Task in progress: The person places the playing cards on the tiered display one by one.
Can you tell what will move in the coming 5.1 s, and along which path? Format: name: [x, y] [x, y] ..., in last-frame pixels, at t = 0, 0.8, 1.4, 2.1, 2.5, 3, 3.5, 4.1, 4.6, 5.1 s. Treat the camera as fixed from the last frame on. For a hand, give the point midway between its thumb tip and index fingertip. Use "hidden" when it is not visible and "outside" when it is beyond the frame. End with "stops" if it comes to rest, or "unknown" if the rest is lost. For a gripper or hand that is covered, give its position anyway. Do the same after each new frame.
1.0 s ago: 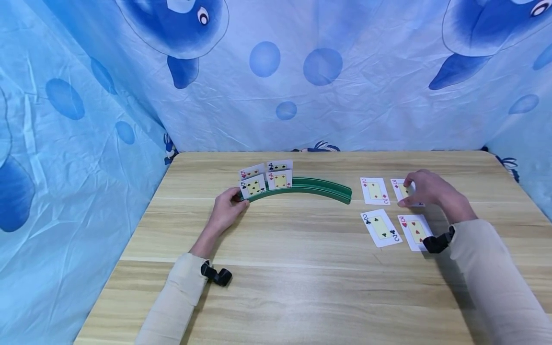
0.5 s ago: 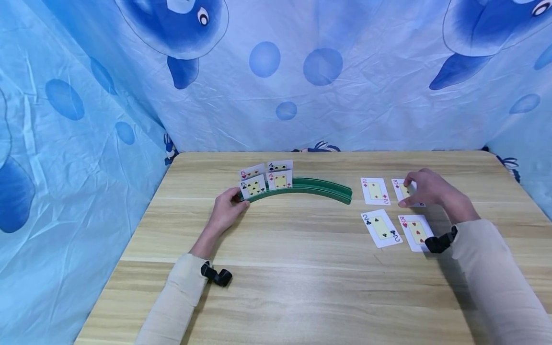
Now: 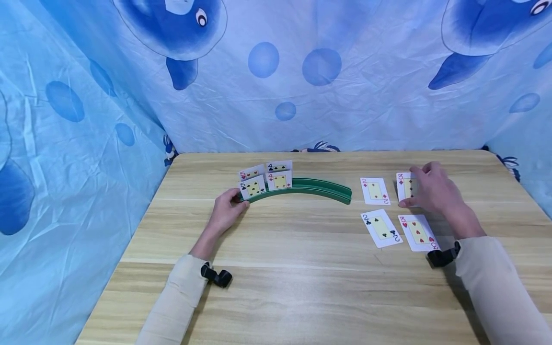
three of diamonds card: [411, 189] [415, 196] [415, 194] [383, 178] [359, 166] [333, 157] [313, 162] [308, 166] stops
right hand: [404, 188] [418, 191] [423, 190] [387, 172] [362, 158] [333, 149] [311, 153] [305, 158] [305, 160] [315, 162]

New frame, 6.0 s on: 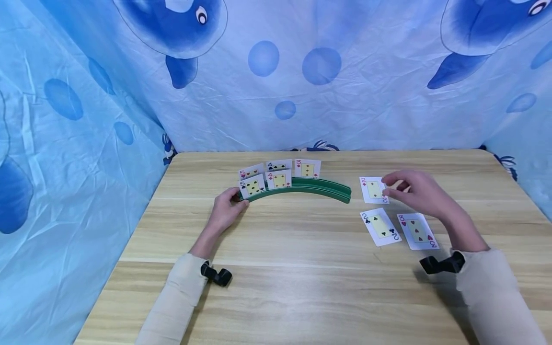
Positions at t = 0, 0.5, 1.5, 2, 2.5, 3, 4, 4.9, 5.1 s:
three of hearts card: [417, 231] [417, 231] [419, 232] [419, 231] [419, 230] [420, 230] [429, 235] [426, 217] [416, 209]
right hand: [382, 188] [402, 210] [410, 234] [410, 236] [410, 236] [410, 230] [431, 229] [437, 213] [425, 205]

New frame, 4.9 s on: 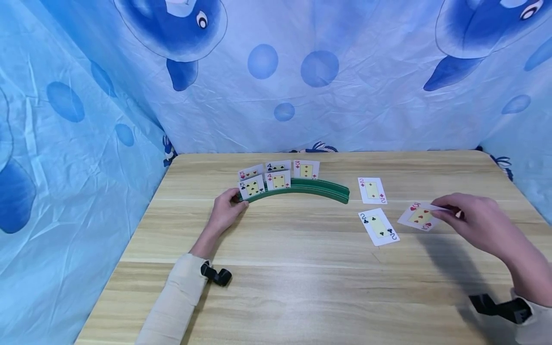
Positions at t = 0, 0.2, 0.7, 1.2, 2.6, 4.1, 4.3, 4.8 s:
three of hearts card: [422, 216] [412, 208] [381, 196] [355, 179] [308, 178] stops
right hand: [434, 212] [422, 205] [390, 191] [360, 173] [306, 172] [343, 163] [357, 169] [364, 186]

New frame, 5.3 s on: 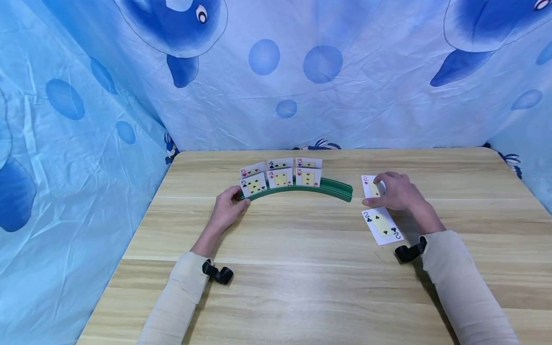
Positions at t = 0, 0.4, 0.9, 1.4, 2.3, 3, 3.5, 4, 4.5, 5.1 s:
two of diamonds card: [374, 188] [374, 187] [375, 188] [375, 186] [378, 188] [377, 175] [363, 164] [344, 165] [340, 168] [338, 171]
right hand: [367, 192] [368, 193] [368, 193] [371, 185] [382, 181] [383, 170] [368, 157] [349, 158] [343, 163] [340, 167]

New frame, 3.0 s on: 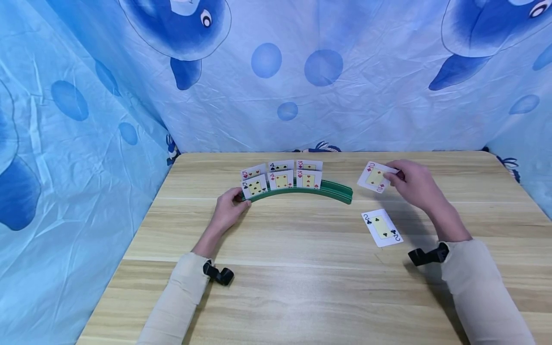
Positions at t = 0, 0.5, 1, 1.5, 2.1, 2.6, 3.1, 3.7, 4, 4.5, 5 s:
two of diamonds card: [377, 177] [363, 165] [345, 167] [341, 170] [338, 173] stops
right hand: [383, 172] [368, 159] [349, 160] [343, 165] [340, 169] [340, 170] [356, 178] [374, 212] [378, 222] [377, 231] [374, 234]

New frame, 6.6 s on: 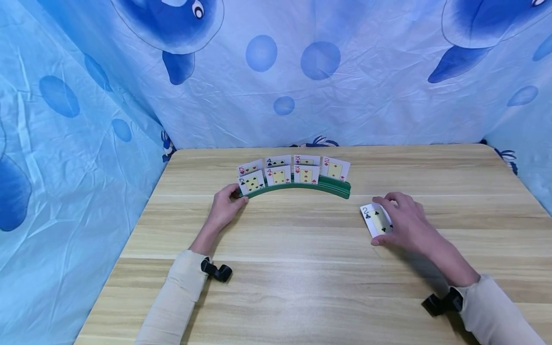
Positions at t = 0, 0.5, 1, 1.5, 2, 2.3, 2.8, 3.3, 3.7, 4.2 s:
two of clubs card: [379, 221] [382, 223] [387, 229] [389, 236] [384, 220] [377, 202] [355, 178] [340, 178] [337, 179] [335, 181]
right hand: [371, 222] [376, 226] [384, 224] [392, 231] [390, 215] [383, 196] [364, 171] [348, 171] [343, 173] [339, 176]

